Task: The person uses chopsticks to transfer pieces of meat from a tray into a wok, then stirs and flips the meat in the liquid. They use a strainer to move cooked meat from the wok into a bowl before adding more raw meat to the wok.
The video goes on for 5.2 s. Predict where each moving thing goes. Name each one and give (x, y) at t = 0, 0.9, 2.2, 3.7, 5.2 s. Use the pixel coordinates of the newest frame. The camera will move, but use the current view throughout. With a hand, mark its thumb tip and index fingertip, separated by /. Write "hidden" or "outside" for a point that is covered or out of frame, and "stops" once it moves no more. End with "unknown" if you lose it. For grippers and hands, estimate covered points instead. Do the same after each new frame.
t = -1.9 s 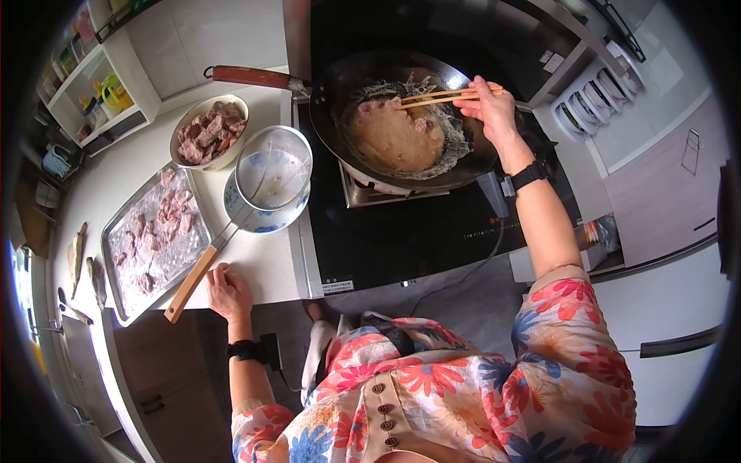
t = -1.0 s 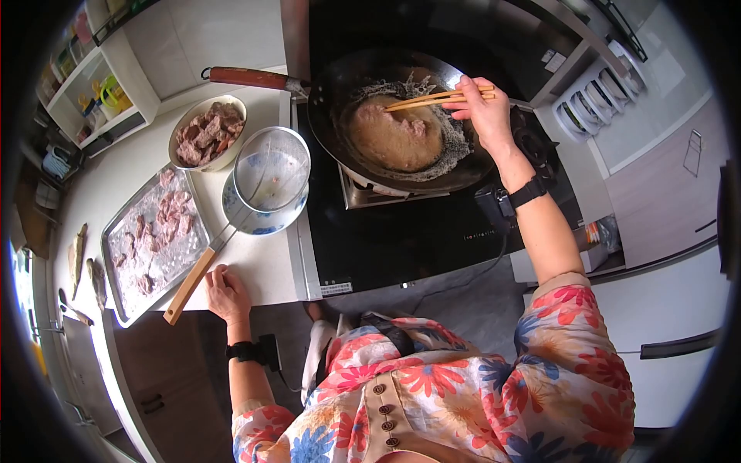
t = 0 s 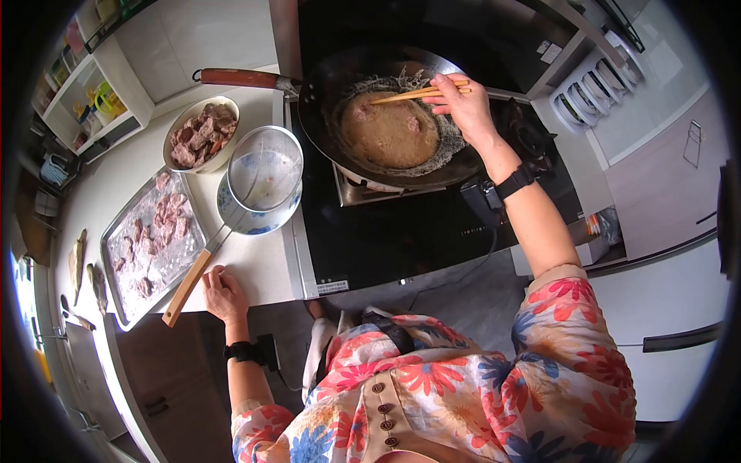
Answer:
pair of wooden chopsticks: (421, 93) (477, 154) (417, 240) stops
right hand: (440, 76)/(434, 80) (514, 150)/(502, 148) (433, 273)/(429, 256) (440, 280)/(436, 259) (445, 279)/(442, 258)

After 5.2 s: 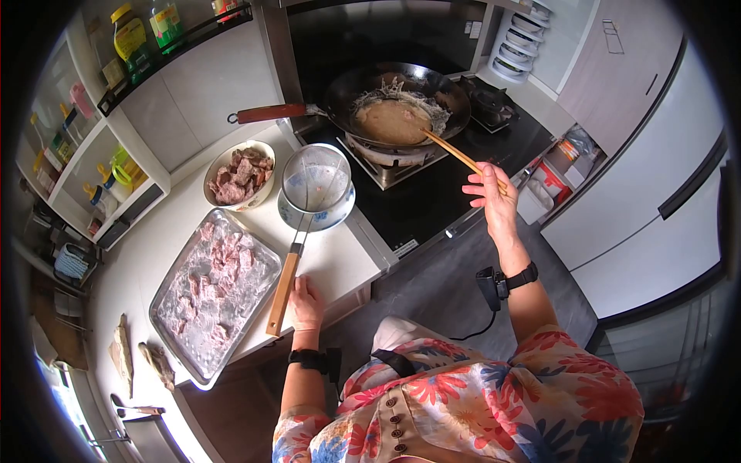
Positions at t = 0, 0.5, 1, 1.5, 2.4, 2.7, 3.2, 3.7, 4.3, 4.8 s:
pair of wooden chopsticks: (463, 159) (467, 153) (472, 120) (442, 104) (407, 100) (409, 103) (437, 115) (448, 126) (441, 138) (456, 138)
right hand: (488, 167)/(478, 165) (496, 152)/(483, 154) (491, 111)/(485, 114) (452, 93)/(447, 98) (416, 89)/(411, 94) (417, 92)/(414, 98) (455, 102)/(448, 108) (466, 113)/(459, 118) (459, 129)/(453, 135) (478, 135)/(469, 136)

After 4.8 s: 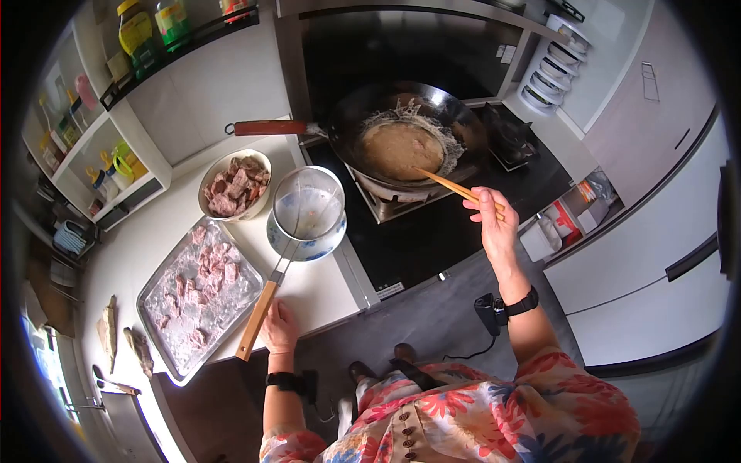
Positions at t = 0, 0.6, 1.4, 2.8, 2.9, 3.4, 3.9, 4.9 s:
pair of wooden chopsticks: (460, 191) (481, 186) (480, 188) (478, 174) (478, 174) (485, 177) (486, 179) (482, 183)
right hand: (485, 193)/(476, 189) (503, 189)/(493, 188) (500, 190)/(490, 188) (498, 175)/(485, 172) (499, 175)/(487, 172) (506, 181)/(494, 176) (507, 182)/(494, 179) (502, 187)/(492, 183)

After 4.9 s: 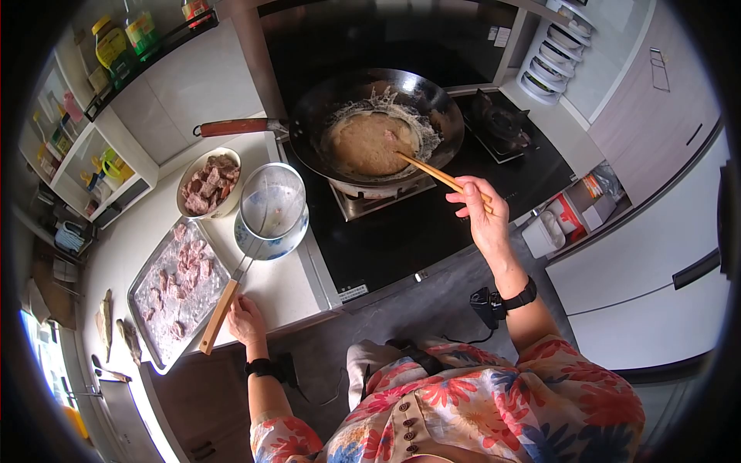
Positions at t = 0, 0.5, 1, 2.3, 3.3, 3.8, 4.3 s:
pair of wooden chopsticks: (445, 179) (441, 180) (436, 181) stops
right hand: (467, 185)/(458, 180) (464, 185)/(454, 181) (457, 186)/(447, 182) (453, 190)/(444, 185) stops

